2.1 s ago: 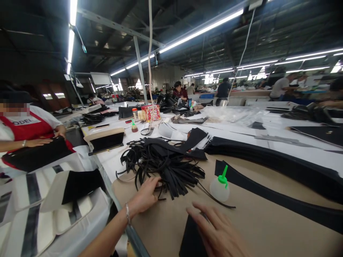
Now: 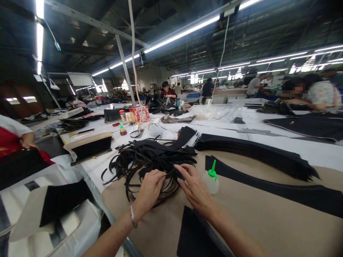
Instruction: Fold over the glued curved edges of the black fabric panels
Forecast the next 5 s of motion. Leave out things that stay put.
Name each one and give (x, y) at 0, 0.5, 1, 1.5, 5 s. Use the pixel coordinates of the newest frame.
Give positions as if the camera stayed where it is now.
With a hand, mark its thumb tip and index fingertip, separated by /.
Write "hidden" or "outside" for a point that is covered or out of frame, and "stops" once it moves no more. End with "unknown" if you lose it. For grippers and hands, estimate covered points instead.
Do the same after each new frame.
thin black strip: (169, 175) (172, 170) (178, 164) (176, 169) outside
left hand: (165, 176)/(169, 178) (154, 175)/(158, 175) (150, 159)/(145, 166) (152, 157)/(152, 155) outside
right hand: (181, 179)/(175, 167) (193, 172)/(195, 179) (219, 195)/(219, 205) (195, 198)/(197, 209) unknown

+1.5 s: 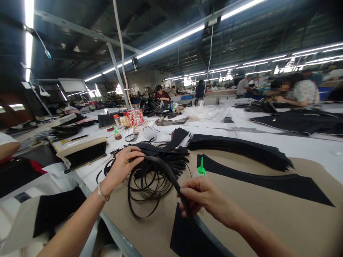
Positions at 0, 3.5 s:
thin black strip: (165, 167) outside
left hand: (144, 158)/(145, 157) outside
right hand: (177, 189)/(182, 200) outside

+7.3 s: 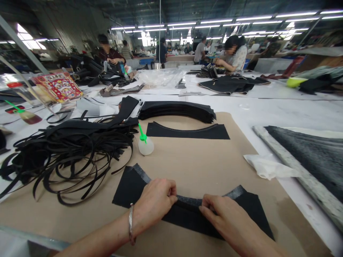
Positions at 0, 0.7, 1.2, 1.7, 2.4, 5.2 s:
right hand: (205, 206)/(207, 218) (202, 203)/(203, 214) (201, 204)/(202, 215) (200, 203)/(202, 214) (199, 203)/(202, 208) (248, 196)/(248, 197)

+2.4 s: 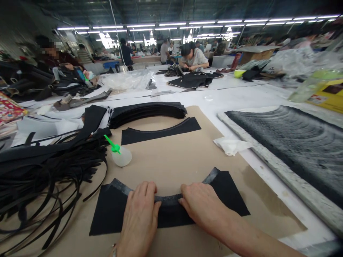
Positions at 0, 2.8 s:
thin black strip: (169, 203) (176, 199)
right hand: (183, 197)/(186, 200) (221, 175)/(221, 176)

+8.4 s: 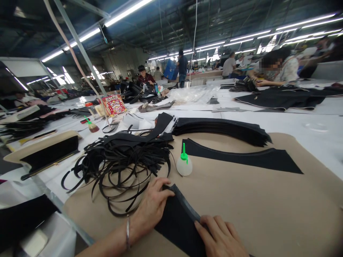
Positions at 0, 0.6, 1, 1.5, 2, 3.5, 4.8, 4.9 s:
black fabric panel with glued curved edge: (185, 228) (177, 229) (176, 228) (176, 230) (176, 231) (179, 236) outside outside
left hand: (164, 194)/(176, 197) (176, 195)/(181, 195) (175, 191)/(180, 196) (173, 192)/(181, 200) (169, 193)/(179, 197) (160, 205)/(173, 199) (178, 206)/(192, 215) (176, 206)/(192, 215)

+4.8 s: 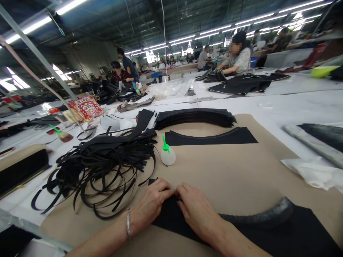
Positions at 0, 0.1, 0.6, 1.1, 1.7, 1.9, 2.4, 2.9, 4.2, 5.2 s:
black fabric panel with glued curved edge: (198, 228) (199, 229) (208, 231) (217, 233) (221, 236) (221, 236) (226, 241) (232, 245) outside outside
left hand: (163, 193)/(177, 197) (162, 193)/(177, 197) (164, 200)/(180, 201) (168, 203)/(181, 203) (175, 212)/(190, 207) (174, 212)/(190, 208) (182, 218)/(203, 213) (205, 235)/(219, 223) (215, 256)/(233, 237) outside/(257, 250)
right hand: (182, 200)/(176, 199) (182, 201)/(176, 199) (189, 206)/(180, 208) (195, 210)/(185, 212) (205, 216)/(196, 221) (211, 219)/(202, 225) (221, 224)/(215, 234) (228, 231)/(223, 234) (255, 247)/(254, 256) (286, 255)/outside

